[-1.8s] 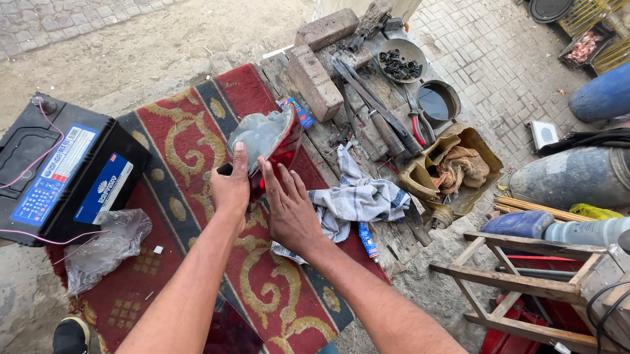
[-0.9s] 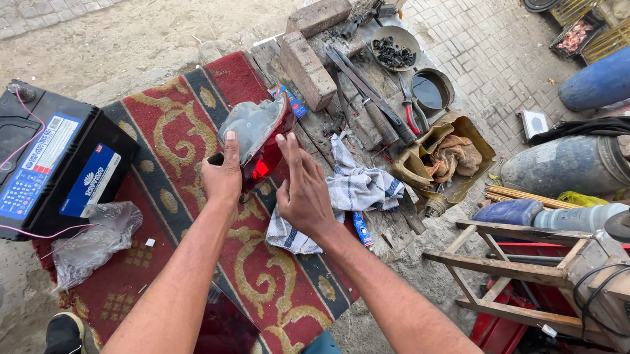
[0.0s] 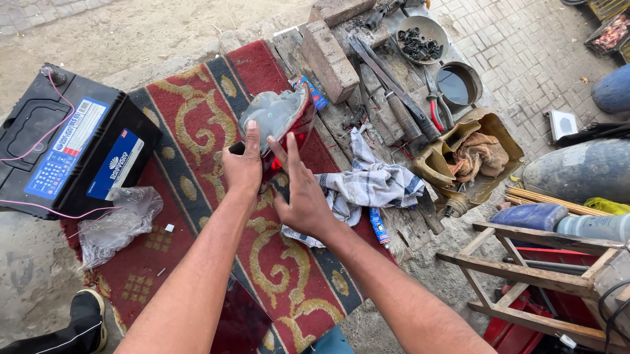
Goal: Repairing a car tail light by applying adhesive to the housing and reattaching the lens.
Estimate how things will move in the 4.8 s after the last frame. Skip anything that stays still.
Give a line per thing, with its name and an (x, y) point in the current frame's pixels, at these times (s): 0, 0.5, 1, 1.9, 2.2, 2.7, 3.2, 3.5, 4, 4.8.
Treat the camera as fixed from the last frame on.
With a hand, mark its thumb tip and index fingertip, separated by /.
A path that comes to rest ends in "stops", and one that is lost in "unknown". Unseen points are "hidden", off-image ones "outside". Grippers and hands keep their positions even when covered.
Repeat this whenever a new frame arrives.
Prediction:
right hand: (282, 197)/(291, 133) (301, 186)/(296, 131) (286, 199)/(277, 143) (311, 152)/(335, 92) (307, 154)/(322, 93) (289, 196)/(282, 143) (313, 156)/(298, 103) (322, 167)/(296, 121) (319, 140)/(332, 82) (321, 145)/(306, 101)

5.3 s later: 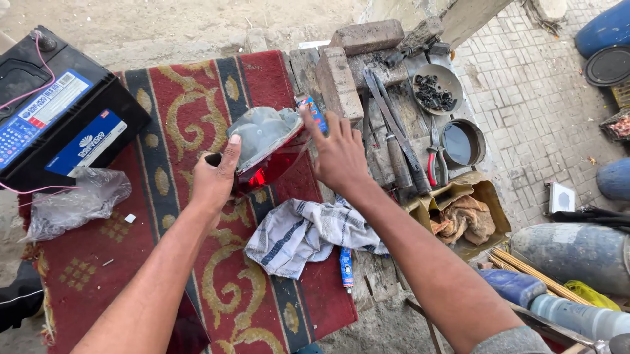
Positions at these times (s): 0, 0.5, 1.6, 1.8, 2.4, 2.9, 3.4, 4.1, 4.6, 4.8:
red and grey car tail light: (268, 145) (269, 145) (266, 142) (264, 143) (266, 143) (263, 142) (265, 143) (269, 145) (269, 147) (277, 156)
left hand: (237, 142)/(227, 168) (238, 143)/(228, 168) (241, 140)/(232, 164) (241, 139)/(232, 164) (240, 139)/(232, 163) (243, 139)/(234, 164) (239, 139)/(232, 165) (242, 142)/(233, 167) (240, 152)/(232, 169) (243, 159)/(234, 171)
right hand: (325, 154)/(303, 111) (344, 150)/(311, 128) (301, 178)/(298, 114) (306, 178)/(285, 123) (309, 168)/(303, 107) (276, 207)/(263, 140) (301, 178)/(309, 109) (343, 192)/(361, 145) (352, 205)/(354, 194) (356, 199)/(361, 188)

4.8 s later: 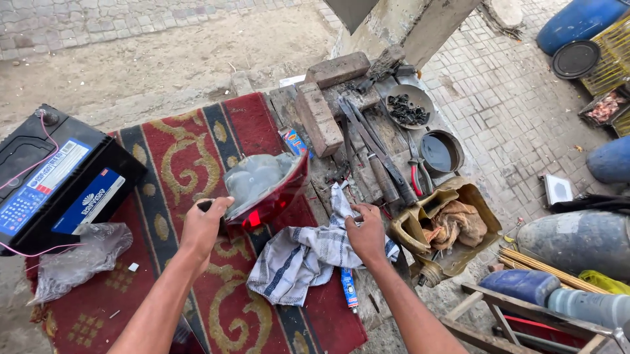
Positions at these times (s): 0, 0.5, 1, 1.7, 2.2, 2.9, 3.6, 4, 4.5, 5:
red and grey car tail light: (266, 189) (270, 190) (273, 192) (270, 193) (262, 193) (247, 199) (238, 207) (268, 190) (265, 191) (259, 193)
blue adhesive tube: (348, 288) (348, 288) (348, 288) (354, 304) (310, 216) (239, 192) (224, 192) (293, 248) (277, 303) (277, 303)
left hand: (234, 196)/(227, 209) (231, 207)/(226, 212) (239, 198)/(232, 204) (238, 189)/(235, 201) (238, 185)/(231, 198) (243, 184)/(235, 203) (243, 191)/(239, 210) (243, 185)/(237, 199) (239, 184)/(235, 200) (245, 185)/(239, 202)
right hand: (347, 219)/(350, 208) (349, 231)/(355, 192) (338, 262)/(341, 248) (373, 306)/(354, 271) (300, 233)/(300, 201) (219, 208)/(230, 181) (218, 205)/(223, 185) (292, 260)/(300, 240) (279, 261)/(275, 227) (232, 261)/(229, 208)

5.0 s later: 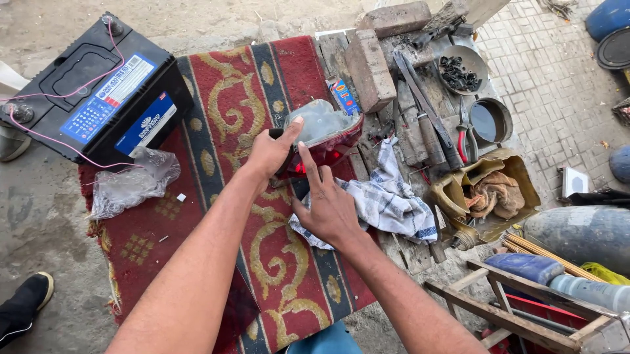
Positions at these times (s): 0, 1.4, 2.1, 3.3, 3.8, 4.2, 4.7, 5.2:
right hand: (296, 199)/(301, 145) (307, 196)/(302, 142) (315, 194)/(327, 140) (324, 184)/(351, 131) (343, 191)/(346, 139) (348, 176)/(376, 119) (309, 196)/(333, 139) (307, 208)/(304, 152)

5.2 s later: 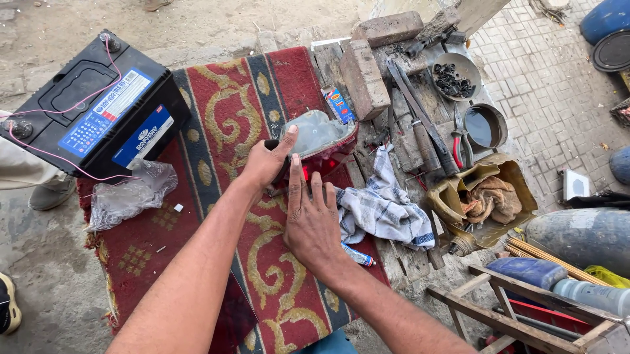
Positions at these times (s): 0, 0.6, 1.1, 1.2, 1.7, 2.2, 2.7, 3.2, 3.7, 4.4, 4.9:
right hand: (302, 217)/(298, 163) (314, 180)/(312, 119) (312, 179)/(304, 126) (311, 178)/(303, 126) (312, 202)/(297, 152) (317, 198)/(313, 149) (308, 207)/(301, 153) (328, 202)/(301, 157) (317, 213)/(283, 175) (314, 209)/(293, 158) (329, 205)/(316, 155)

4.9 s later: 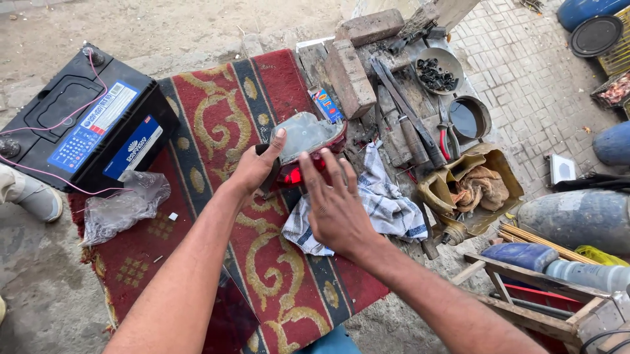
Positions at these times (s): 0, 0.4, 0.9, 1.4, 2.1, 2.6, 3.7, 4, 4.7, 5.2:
red and grey car tail light: (306, 144) (303, 145) (301, 147) (301, 140) (309, 146) (327, 130) (357, 130) (351, 131) (367, 130) (373, 128)
blue adhesive tube: (350, 248) (350, 248) (350, 248) (350, 248) (350, 248) (342, 236) (543, 75) (522, 67) (495, 43) (488, 43)
left hand: (286, 131)/(278, 168) (288, 132)/(278, 167) (287, 131)/(279, 165) (290, 130)/(279, 168) (283, 142)/(274, 166) (298, 126)/(291, 145) (364, 73)/(354, 97) (352, 73)/(347, 99) (379, 76)/(366, 91) (382, 72)/(367, 87)
right hand: (319, 203)/(303, 156) (323, 187)/(303, 146) (322, 187)/(310, 138) (309, 188)/(292, 149) (381, 209)/(392, 167) (353, 250)/(352, 232) (502, 66)/(475, 62) (489, 60)/(468, 56) (442, 54)/(444, 40) (436, 55)/(440, 43)

